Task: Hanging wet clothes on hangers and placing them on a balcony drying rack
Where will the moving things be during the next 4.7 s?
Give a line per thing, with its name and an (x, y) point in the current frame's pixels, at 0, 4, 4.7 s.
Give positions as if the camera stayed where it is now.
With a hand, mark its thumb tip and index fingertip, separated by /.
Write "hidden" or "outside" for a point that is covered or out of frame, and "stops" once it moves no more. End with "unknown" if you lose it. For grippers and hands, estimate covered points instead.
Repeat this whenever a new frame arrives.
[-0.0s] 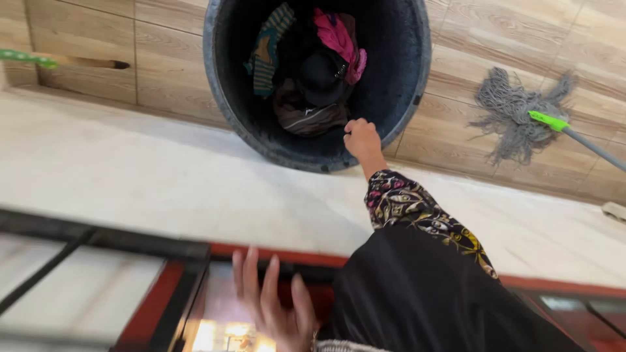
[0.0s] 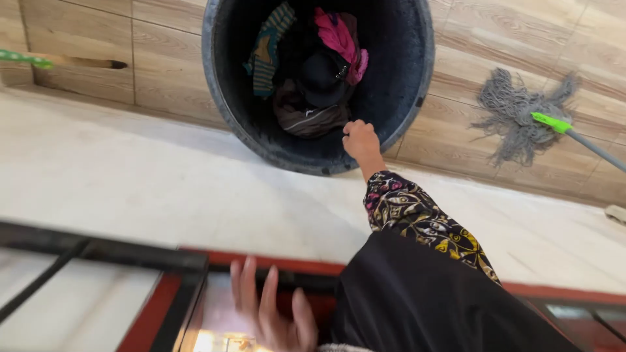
right hand: (345, 136)/(344, 131) (287, 89)/(293, 62) (274, 75)/(267, 62)

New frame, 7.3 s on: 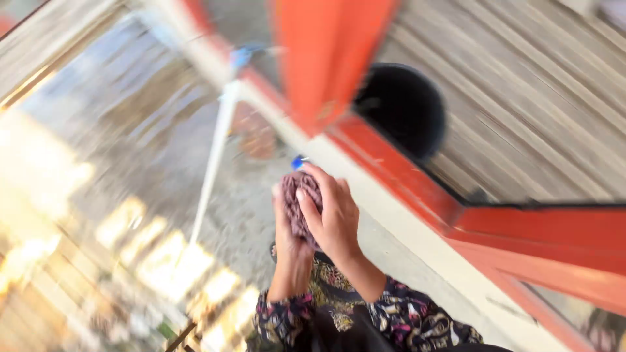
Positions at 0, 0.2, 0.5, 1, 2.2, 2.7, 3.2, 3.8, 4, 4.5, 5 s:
mauve ribbed shirt: (300, 203) (195, 222) (88, 191) outside outside outside outside outside outside outside outside
left hand: (279, 181)/(298, 177) (200, 184)/(212, 179) (108, 156)/(117, 156) outside outside unknown
right hand: (299, 190)/(303, 174) (185, 213)/(180, 190) (60, 208)/(45, 176) outside outside outside outside outside outside outside outside

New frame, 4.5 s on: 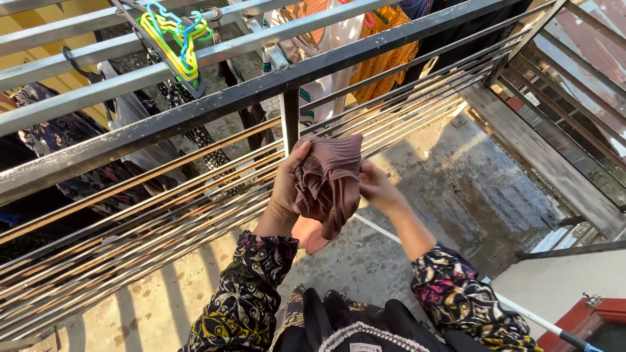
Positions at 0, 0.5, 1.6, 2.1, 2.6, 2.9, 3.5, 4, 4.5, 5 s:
mauve ribbed shirt: (328, 186) (306, 184) (283, 149) (269, 173) (241, 177) (214, 150) (149, 177) (137, 207) (98, 220) (93, 204)
left hand: (309, 142)/(331, 147) (249, 155)/(269, 154) (190, 152)/(202, 144) (194, 180)/(200, 179) (222, 196)/(211, 193) (236, 198)/(231, 197) (183, 203)/(173, 196) (126, 203)/(125, 189) (95, 180)/(102, 175) (76, 177)/(86, 176)
right hand: (347, 185)/(344, 167) (380, 149)/(371, 145) (386, 80)/(363, 52) (336, 110)/(315, 78) (258, 135)/(231, 111) (230, 139)/(206, 110) (177, 160)/(153, 129) (152, 166)/(122, 166) (173, 82)/(171, 80) (209, 27)/(226, 24)

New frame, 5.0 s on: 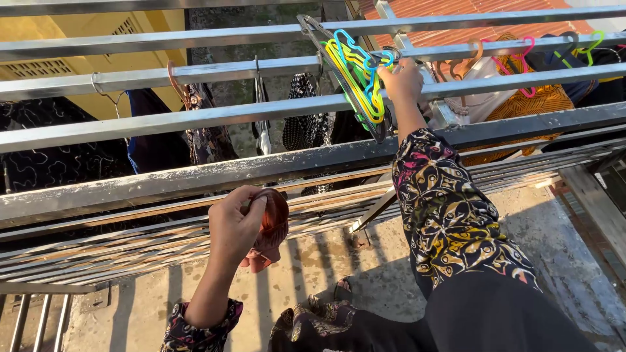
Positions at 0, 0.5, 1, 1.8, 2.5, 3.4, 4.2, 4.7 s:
mauve ribbed shirt: (267, 230) (268, 236) (272, 224) (278, 228) (283, 228) (303, 221) (324, 221) (327, 206)
blue plastic hanger: (364, 61) (362, 61) (366, 63) (369, 55) (391, 23) (335, 180) (353, 187) (339, 171)
left hand: (260, 200)/(266, 200) (257, 204)/(263, 197) (264, 198)/(270, 192) (269, 197)/(276, 196) (279, 194)/(285, 192) (304, 145)/(318, 140) (318, 152)/(315, 142) (286, 140)/(284, 135)
right hand: (381, 68)/(395, 68) (371, 79)/(381, 82) (377, 72)/(388, 77) (392, 51)/(394, 53) (432, 12)/(432, 13) (391, 157)/(384, 149) (398, 159)/(393, 155) (402, 154)/(395, 149)

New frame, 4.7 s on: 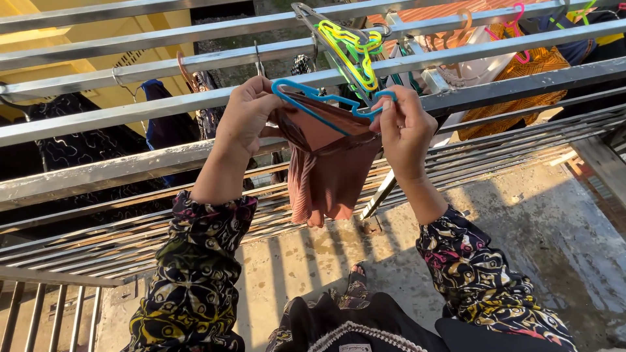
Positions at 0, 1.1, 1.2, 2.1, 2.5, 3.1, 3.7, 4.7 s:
mauve ribbed shirt: (328, 156) (301, 155) (300, 156) (316, 163) (314, 164) (316, 156) (326, 170) (434, 174)
blue plastic hanger: (331, 106) (309, 98) (305, 98) (306, 123) (328, 107) (326, 98) (331, 115) (452, 127)
left hand: (287, 100)/(285, 96) (254, 86)/(258, 85) (253, 88)/(257, 87) (284, 119)/(288, 106) (290, 123)/(280, 113) (282, 102)/(288, 96) (296, 123)/(300, 118) (407, 122)/(418, 120)
right hand: (390, 100)/(384, 96) (369, 82)/(361, 76) (367, 81)/(357, 75) (322, 93)/(310, 89) (342, 73)/(324, 64) (371, 100)/(375, 95) (408, 112)/(411, 104) (493, 122)/(490, 120)

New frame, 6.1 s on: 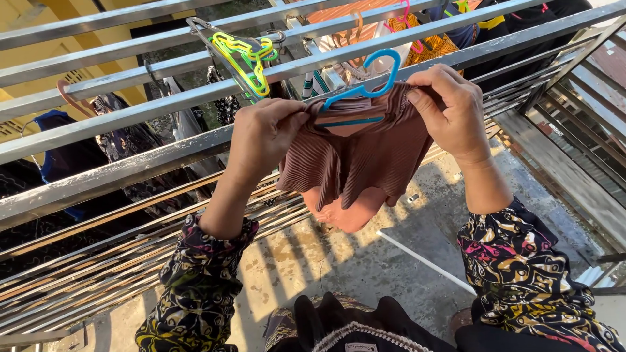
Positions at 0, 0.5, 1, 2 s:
mauve ribbed shirt: (354, 156) (350, 162) (340, 168) (417, 205)
blue plastic hanger: (360, 96) (354, 108) (334, 119) (440, 161)
left hand: (305, 114)/(308, 105) (333, 116)/(332, 106) (311, 130)/(310, 125) (373, 193)/(351, 140)
right hand: (410, 87)/(408, 86) (396, 94)/(396, 92) (382, 131)/(402, 119) (473, 171)/(468, 158)

